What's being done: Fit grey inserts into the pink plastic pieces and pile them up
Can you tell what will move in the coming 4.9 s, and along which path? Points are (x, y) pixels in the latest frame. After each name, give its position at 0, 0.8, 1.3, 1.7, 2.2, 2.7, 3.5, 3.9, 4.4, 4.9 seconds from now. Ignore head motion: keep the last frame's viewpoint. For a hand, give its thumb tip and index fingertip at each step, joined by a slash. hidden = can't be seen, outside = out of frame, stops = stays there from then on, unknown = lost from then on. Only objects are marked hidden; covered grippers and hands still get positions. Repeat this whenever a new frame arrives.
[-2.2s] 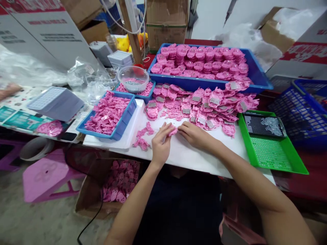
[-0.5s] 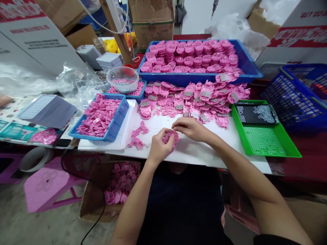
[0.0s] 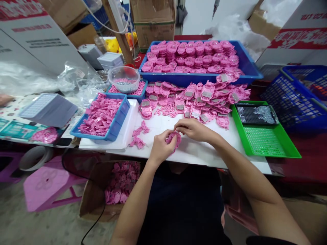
pink plastic shell with grey insert: (173, 139) (160, 136) (161, 136) (162, 134) (165, 134) (167, 137) (168, 129) (169, 128) (172, 133) (180, 118)
small pink plastic clip: hidden (168, 134) (175, 128) (175, 126) (166, 124) (162, 125) (166, 127) (166, 126) (168, 128) hidden
left hand: (176, 136)/(178, 134) (155, 124)/(158, 128) (156, 124)/(157, 128) (156, 124)/(159, 127) (159, 125)/(162, 128) (161, 126)/(165, 126) (164, 130)/(165, 126) (163, 129)/(163, 126) (165, 129)/(166, 128) (166, 122)/(165, 117)
right hand: (177, 129)/(174, 131) (170, 133)/(165, 131) (175, 129)/(174, 130) (175, 128)/(173, 129) (169, 126)/(163, 122) (168, 128)/(161, 125) (169, 127)/(166, 128) (169, 129)/(166, 126) (171, 128)/(170, 129) (182, 113)/(182, 101)

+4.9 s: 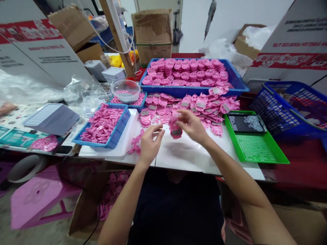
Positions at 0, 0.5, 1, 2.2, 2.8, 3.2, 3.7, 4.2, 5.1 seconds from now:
pink plastic shell with grey insert: (175, 127) (215, 96) hidden hidden hidden hidden hidden hidden hidden
pink plastic shell with grey insert: hidden (147, 118) (166, 136) (165, 145) (169, 146) (169, 146) (168, 144) (169, 145) (167, 144)
small pink plastic clip: hidden hidden hidden hidden hidden hidden hidden (138, 136) (179, 136)
left hand: (163, 130)/(162, 126) (151, 120)/(146, 115) (173, 138)/(171, 123) (167, 136)/(166, 133) (172, 140)/(171, 140) (170, 140)/(172, 142) (170, 137)/(172, 139) (170, 139)/(170, 140) (167, 137)/(168, 136)
right hand: (178, 121)/(177, 111) (209, 98)/(214, 92) (170, 133)/(169, 132) (174, 130)/(174, 130) (169, 136)/(169, 138) (169, 137)/(170, 139) (164, 130)/(162, 129) (147, 136)/(144, 137) (180, 138)/(177, 139)

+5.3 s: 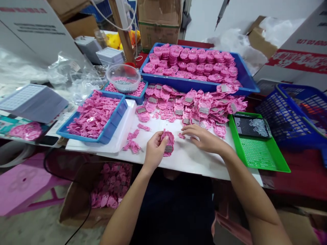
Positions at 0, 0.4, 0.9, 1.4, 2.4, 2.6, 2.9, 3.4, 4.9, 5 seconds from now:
pink plastic shell with grey insert: (167, 143) (167, 143) (166, 143) (167, 144) (169, 145) (170, 145) (171, 136) (174, 139) (189, 101) (190, 97)
small pink plastic clip: (181, 136) (179, 140) (180, 132) (182, 129) (167, 133) (167, 133) (169, 134) (172, 138) hidden hidden
left hand: (169, 135)/(168, 134) (168, 135)/(167, 133) (166, 135)/(167, 133) (167, 135)/(167, 134) (166, 134)/(168, 134) (167, 135)/(168, 134) (169, 138)/(171, 132) (169, 140)/(172, 136) (173, 139)/(175, 136) (173, 139)/(175, 137)
right hand: (189, 138)/(180, 137) (180, 141)/(179, 142) (182, 134)/(179, 132) (185, 131)/(185, 129) (173, 137)/(168, 136) (173, 139)/(168, 137) (174, 138)/(170, 131) (176, 139)/(172, 139) (192, 101)/(191, 93) (193, 95)/(194, 90)

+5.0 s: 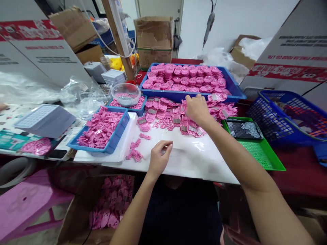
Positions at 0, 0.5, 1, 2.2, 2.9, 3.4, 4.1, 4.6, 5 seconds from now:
left hand: (171, 145)/(173, 143) (170, 143)/(173, 142) (169, 142)/(172, 141) (169, 143)/(165, 133) (163, 140)/(159, 133) (164, 140)/(159, 132) (168, 142)/(168, 141) (169, 143)/(169, 143) (170, 144)/(170, 143)
right hand: (187, 105)/(187, 101) (176, 115)/(174, 111) (177, 105)/(175, 103) (174, 139)/(171, 130) (170, 134)/(171, 137) (172, 129)/(171, 131) (167, 136)/(165, 140) (169, 138)/(167, 142) (171, 138)/(169, 143)

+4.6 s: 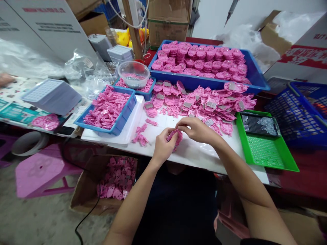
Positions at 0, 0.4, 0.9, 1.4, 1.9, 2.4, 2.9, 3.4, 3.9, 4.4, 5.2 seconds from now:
small pink plastic clip: hidden hidden (154, 123) (149, 120) (180, 120) (186, 130) (189, 131) (181, 132) (180, 132) (179, 133) (177, 132)
left hand: (178, 132)/(178, 132) (179, 133)/(179, 133) (179, 131)/(177, 131) (177, 129)/(175, 127) (174, 128)/(171, 122) (173, 129)/(168, 124) (173, 129)/(168, 124) (173, 130)/(168, 124) (176, 131)/(171, 125) stops
right hand: (179, 127)/(176, 131) (180, 128)/(178, 133) (177, 124)/(174, 126) (157, 122)/(153, 121) (180, 120)/(182, 119) (185, 131)/(186, 130) (191, 131)/(188, 131) (185, 133)/(181, 133) (183, 135)/(181, 133) (182, 135)/(180, 133) (181, 138)/(177, 135)

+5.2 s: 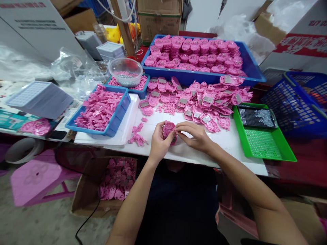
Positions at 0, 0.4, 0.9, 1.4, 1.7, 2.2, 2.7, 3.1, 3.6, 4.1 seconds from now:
pink plastic shell with grey insert: (169, 133) (169, 133) (171, 134) (173, 136) (172, 136) (172, 137) (172, 138) (175, 130) (177, 133) (177, 134)
left hand: (175, 130)/(168, 123) (173, 129)/(167, 122) (166, 125)/(170, 124) (167, 126)/(171, 126) (166, 125)/(170, 126) (167, 126)/(171, 126) (170, 128)/(172, 128) (172, 131)/(173, 125) (173, 134)/(174, 131) (171, 131)/(171, 128)

